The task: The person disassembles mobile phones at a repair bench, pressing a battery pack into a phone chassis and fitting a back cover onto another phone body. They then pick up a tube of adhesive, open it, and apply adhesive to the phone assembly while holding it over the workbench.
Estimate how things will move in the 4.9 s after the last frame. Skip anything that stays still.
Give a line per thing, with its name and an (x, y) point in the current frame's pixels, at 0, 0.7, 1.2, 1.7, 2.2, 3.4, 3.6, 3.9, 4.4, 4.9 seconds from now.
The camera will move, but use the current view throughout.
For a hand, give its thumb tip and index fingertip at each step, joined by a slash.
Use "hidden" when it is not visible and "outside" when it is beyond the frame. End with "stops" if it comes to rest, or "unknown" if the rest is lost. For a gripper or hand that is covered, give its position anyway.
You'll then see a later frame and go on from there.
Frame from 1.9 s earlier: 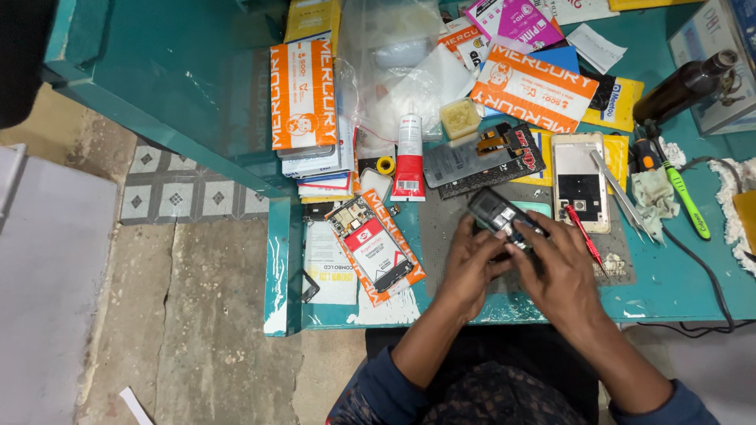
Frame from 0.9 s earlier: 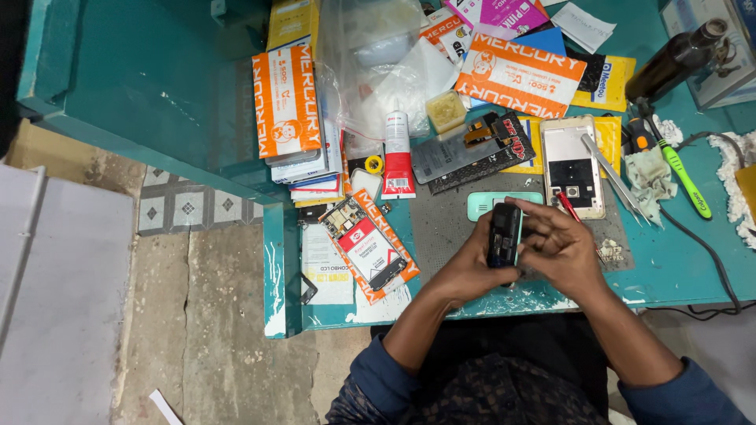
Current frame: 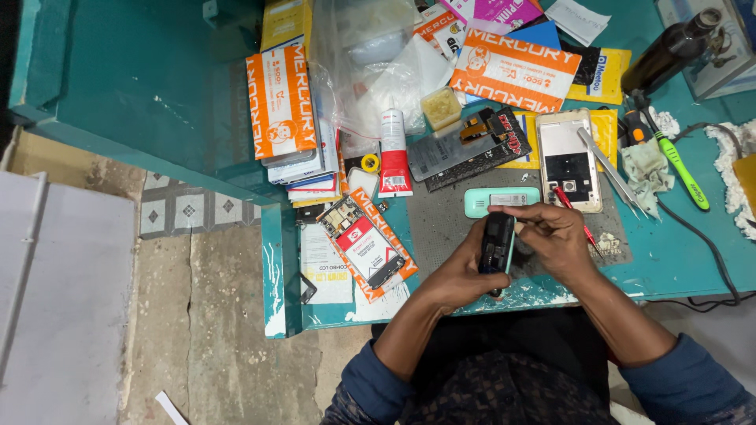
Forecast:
black keypad phone body: (495, 244) (502, 253) (469, 225) (469, 222) (454, 226) (442, 227) (448, 226) (448, 227) (443, 231) (447, 258)
mint front cover with keypad: (512, 246) (520, 254) (484, 224) (490, 215) (521, 191) (490, 195) stops
left hand: (509, 283)/(501, 215) (515, 293)/(511, 221) (490, 248)/(467, 204) (485, 238)/(472, 203) (452, 231)/(478, 192) (402, 205)/(463, 191) (407, 206)/(468, 193) (407, 206)/(468, 195) (404, 212)/(460, 196) (448, 255)/(451, 239)
right hand: (516, 227)/(505, 211) (517, 213)/(506, 213) (502, 268)/(501, 229) (498, 250)/(497, 213) (538, 210)/(540, 183) (577, 240)/(589, 222) (621, 330)/(638, 308) (641, 373)/(660, 352) (614, 345)/(631, 326) (495, 301)/(498, 282)

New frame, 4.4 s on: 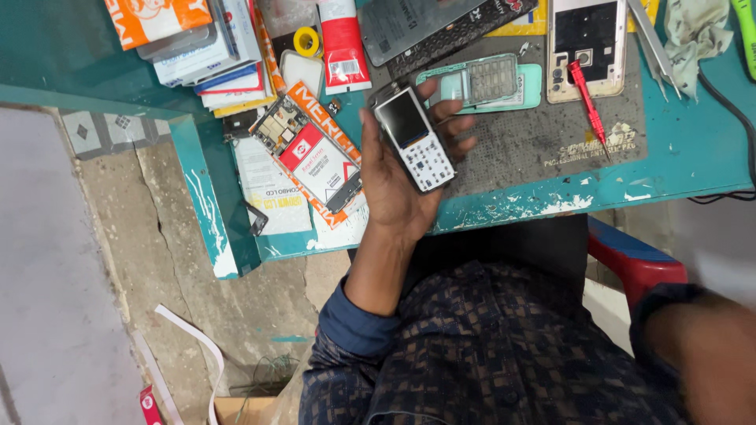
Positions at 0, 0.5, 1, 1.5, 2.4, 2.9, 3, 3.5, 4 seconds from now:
black keypad phone body: (412, 137) (419, 168) (411, 172) (413, 180) (410, 181) (410, 181) (410, 183) (412, 183) (416, 182)
gold smartphone housing: (586, 41) (586, 41) (586, 41) (586, 41) (586, 41) (586, 41) (586, 41) (592, 22) (658, 10)
red precision screwdriver: (588, 105) (588, 105) (588, 105) (588, 105) (588, 105) (588, 105) (588, 105) (590, 63) (650, 37)
crumpled pale rag: (697, 35) (697, 35) (697, 35) (703, 9) outside (753, 9) outside stops
left hand: (358, 115)/(434, 85) (421, 165)/(424, 143) (422, 183)/(406, 145) (424, 191)/(407, 152) (421, 194)/(404, 155) (422, 195)/(405, 158) (423, 197)/(405, 158) (425, 198)/(407, 158) (428, 195)/(414, 159)
right hand: (630, 295)/(663, 278) (477, 219)/(481, 197) (672, 103)/(685, 97) (664, 60)/(671, 57) outside outside (729, 47)/outside (553, 104)/(565, 85) (630, 74)/(638, 68)

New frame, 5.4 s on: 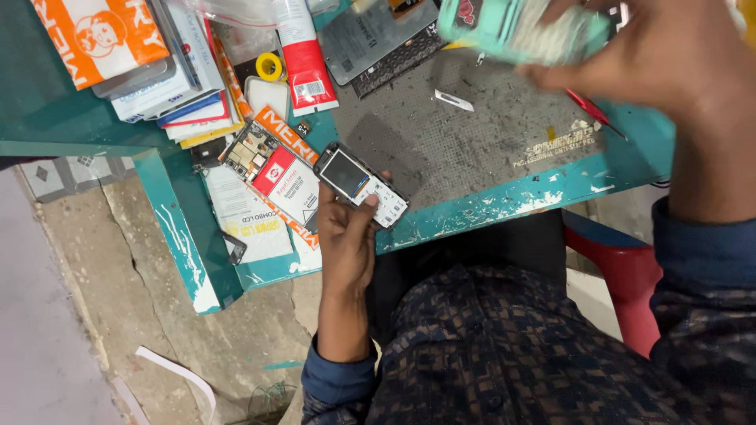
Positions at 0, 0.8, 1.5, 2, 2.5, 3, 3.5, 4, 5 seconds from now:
black keypad phone body: (361, 185) (424, 208) (427, 172) (436, 167) (417, 183) (403, 205) (404, 206) (405, 205) (410, 205)
small metal blade: (454, 100) (444, 97) (485, 126) (528, 157) (535, 201) (519, 202) (519, 201) (519, 201) (511, 208)
left hand: (375, 197)/(347, 156) (429, 217)/(413, 176) (439, 185)/(421, 147) (456, 187)/(422, 135) (455, 207)/(393, 150) (453, 210)/(410, 164) (454, 211)/(414, 164) (454, 211)/(414, 165) (460, 214)/(419, 164)

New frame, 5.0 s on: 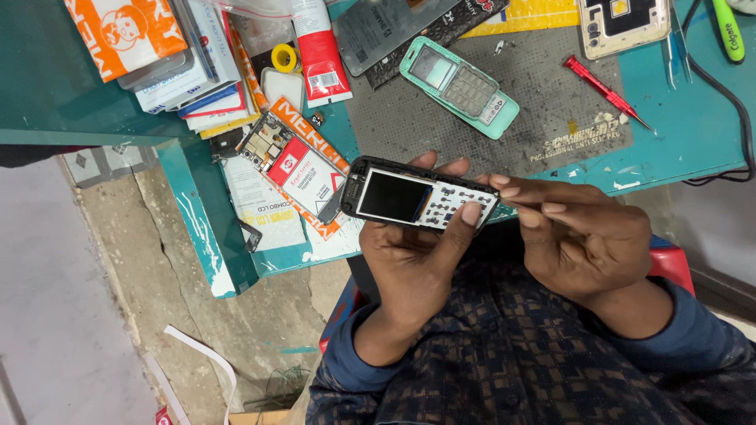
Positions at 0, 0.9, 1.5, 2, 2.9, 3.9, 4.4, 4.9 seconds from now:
black keypad phone body: (419, 198) (418, 197) (418, 194) (420, 188) (414, 175) (416, 169) (413, 150) (419, 140)
small metal blade: (522, 204) (523, 203) (529, 181) (518, 164) hidden (518, 131) stops
left hand: (470, 210)/(429, 157) (469, 209)/(429, 156) (468, 203)/(431, 155) (467, 198)/(433, 151) (452, 179)/(424, 144) (452, 167)/(428, 140) (449, 157)/(420, 126) (455, 160)/(414, 126)
right hand: (525, 212)/(542, 193) (527, 214)/(545, 190) (530, 182)/(553, 167) (518, 170)/(532, 162) (524, 154)/(535, 140) (469, 182)/(470, 170) (491, 167)/(497, 160) (526, 132)/(513, 136)

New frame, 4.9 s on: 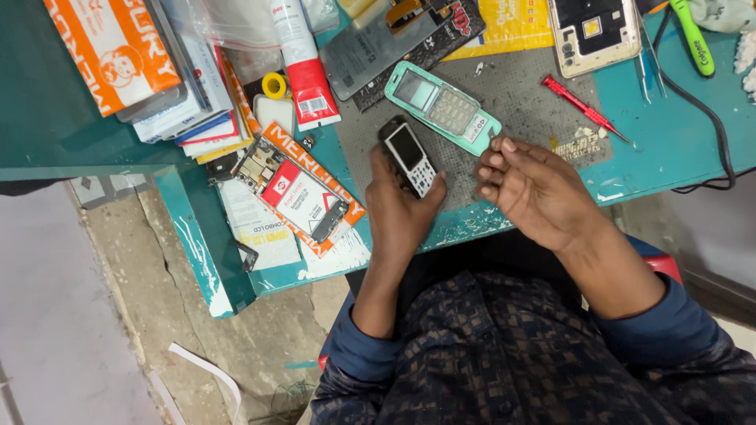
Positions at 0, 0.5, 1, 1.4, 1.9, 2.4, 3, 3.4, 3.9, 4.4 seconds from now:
black keypad phone body: (409, 157) (406, 149) (399, 145) stops
opened smartphone with red-white battery: (291, 189) (291, 189) (291, 189) (291, 189) (291, 189) (291, 189) (288, 184) (293, 178) (308, 169) (399, 209)
left hand: (443, 177)/(402, 145) (429, 174)/(409, 153) (444, 183)/(442, 173) (443, 186)/(445, 178) (449, 198)/(457, 187) (328, 220)/(312, 203) (320, 204)/(280, 205) (330, 198)/(262, 192) (340, 206)/(251, 191) (330, 221)/(308, 127)
right hand: (510, 148)/(497, 152) (499, 164)/(475, 160) (483, 191)/(456, 178) (469, 201)/(464, 174) (463, 196)/(458, 182) (392, 203)/(392, 196) (337, 218)/(338, 211) (332, 197)/(327, 196) (316, 183)/(317, 179) (446, 185)/(428, 189)

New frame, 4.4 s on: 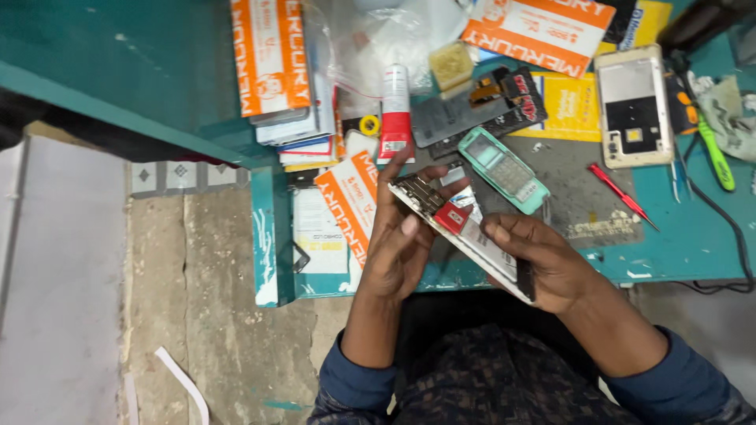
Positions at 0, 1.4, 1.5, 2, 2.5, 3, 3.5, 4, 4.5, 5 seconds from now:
opened smartphone with red-white battery: (462, 236) (505, 240) (497, 234) (487, 225) (499, 232) (504, 234) stops
left hand: (416, 226)/(406, 156) (490, 239)/(445, 211) (482, 234)/(439, 208) (474, 228)/(432, 213) (502, 239)/(453, 223) (508, 246)/(453, 227) (509, 255)/(449, 238) (495, 258)/(446, 236) stops
right hand: (497, 231)/(479, 232) (548, 221)/(530, 236) (542, 214)/(522, 228) (573, 204)/(560, 205) (509, 237)/(519, 235) (520, 249)/(527, 243) (517, 264)/(527, 253) (514, 265)/(523, 260) (509, 263)/(516, 258) (513, 270)/(513, 267)

